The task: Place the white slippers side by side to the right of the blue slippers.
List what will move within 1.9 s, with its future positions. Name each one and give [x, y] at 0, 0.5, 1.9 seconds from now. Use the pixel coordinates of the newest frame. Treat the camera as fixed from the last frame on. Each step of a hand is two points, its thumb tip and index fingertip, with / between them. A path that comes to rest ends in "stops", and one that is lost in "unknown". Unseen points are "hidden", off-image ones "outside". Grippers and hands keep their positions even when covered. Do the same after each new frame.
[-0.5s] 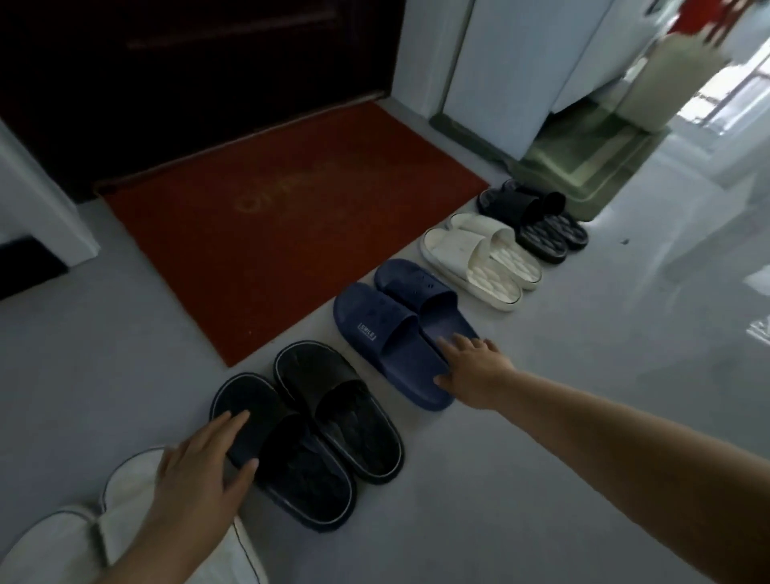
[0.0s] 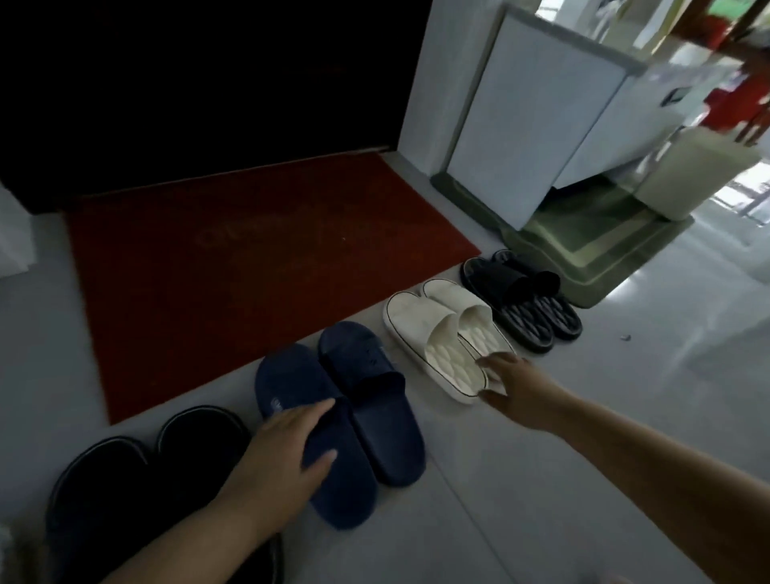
left hand: [339, 441]/[335, 387] [436, 340]/[416, 313] [441, 351]/[414, 320]
right hand: [475, 391]/[473, 354] [480, 316]/[470, 291] [478, 325]/[471, 292]

